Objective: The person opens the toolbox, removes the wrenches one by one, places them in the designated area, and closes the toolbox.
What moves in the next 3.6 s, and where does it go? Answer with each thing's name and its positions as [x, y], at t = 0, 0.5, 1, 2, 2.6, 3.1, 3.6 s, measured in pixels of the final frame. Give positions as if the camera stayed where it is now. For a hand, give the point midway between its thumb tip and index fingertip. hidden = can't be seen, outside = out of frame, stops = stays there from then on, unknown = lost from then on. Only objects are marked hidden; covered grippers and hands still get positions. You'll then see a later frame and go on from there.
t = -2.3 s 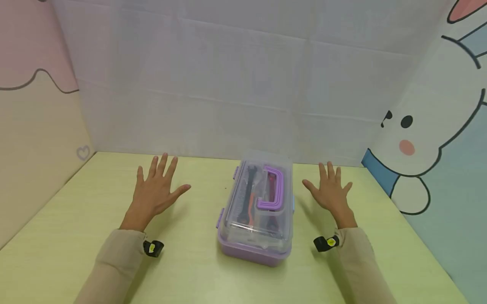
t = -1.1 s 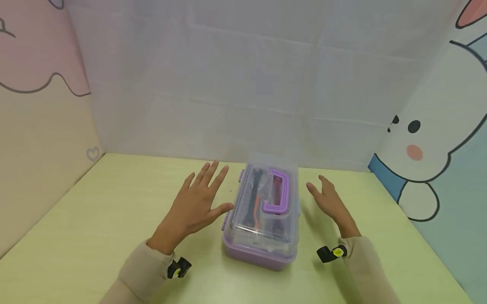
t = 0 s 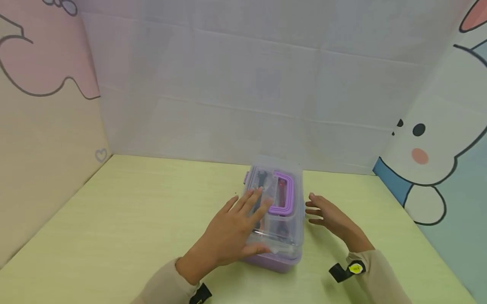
purple toolbox with clear lid: [270, 217] [270, 217] [272, 216] [271, 209] stops
left hand: [270, 225] [280, 241] [280, 238] [287, 234] stops
right hand: [308, 196] [297, 206] [298, 205] [298, 201] [298, 203] [300, 205] [302, 207]

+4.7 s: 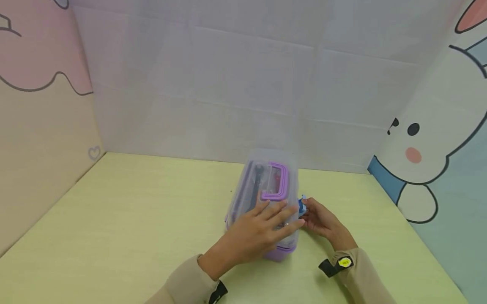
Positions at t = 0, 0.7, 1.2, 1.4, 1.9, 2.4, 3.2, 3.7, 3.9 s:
purple toolbox with clear lid: [265, 205] [263, 202] [262, 200] [262, 200] [261, 200] [257, 201] [251, 200] stops
left hand: [288, 233] [285, 222] [273, 207] [265, 201] [236, 184] [207, 178] [178, 180] [170, 190] [171, 193]

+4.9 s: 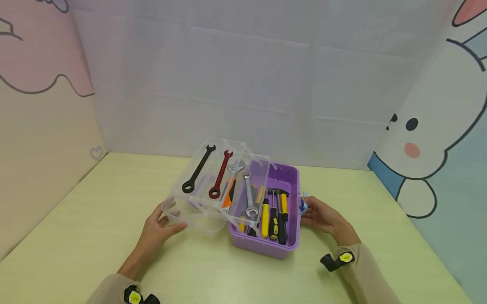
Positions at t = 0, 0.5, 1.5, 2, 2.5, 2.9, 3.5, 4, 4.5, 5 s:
right hand: [299, 202] [300, 201] [302, 202] [307, 197] [304, 182] [290, 176] [265, 172] [254, 172] [247, 180] [245, 183]

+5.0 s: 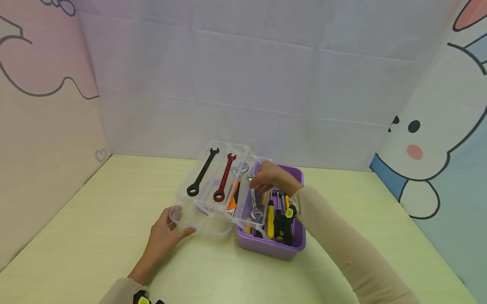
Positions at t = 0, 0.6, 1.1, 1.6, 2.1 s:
silver open-ended wrench: [253, 198] [254, 198] [255, 193] [255, 188] [269, 182]
right hand: [250, 185] [251, 189] [250, 187] [252, 182] [264, 178]

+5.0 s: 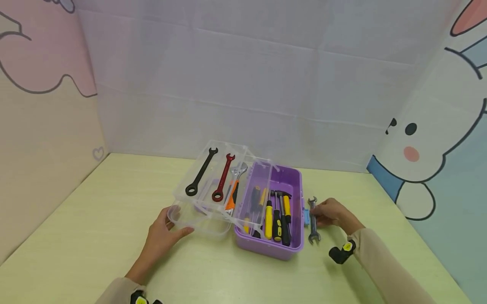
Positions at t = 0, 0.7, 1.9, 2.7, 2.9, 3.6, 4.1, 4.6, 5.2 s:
right hand: [309, 214] [313, 216] [316, 210] [302, 185] [297, 181] [277, 171] [259, 175] [246, 185] [240, 190]

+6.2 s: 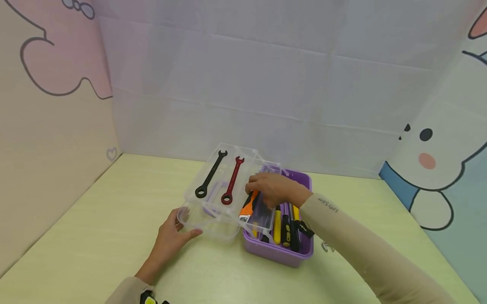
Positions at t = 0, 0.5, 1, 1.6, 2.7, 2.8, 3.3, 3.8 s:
orange-handled adjustable wrench: [255, 192] [258, 192] [260, 192] [262, 186] [293, 185] [299, 182] [320, 185] [334, 192]
right hand: [256, 197] [258, 197] [259, 197] [254, 198] [281, 192] [285, 190] [308, 191] [321, 194]

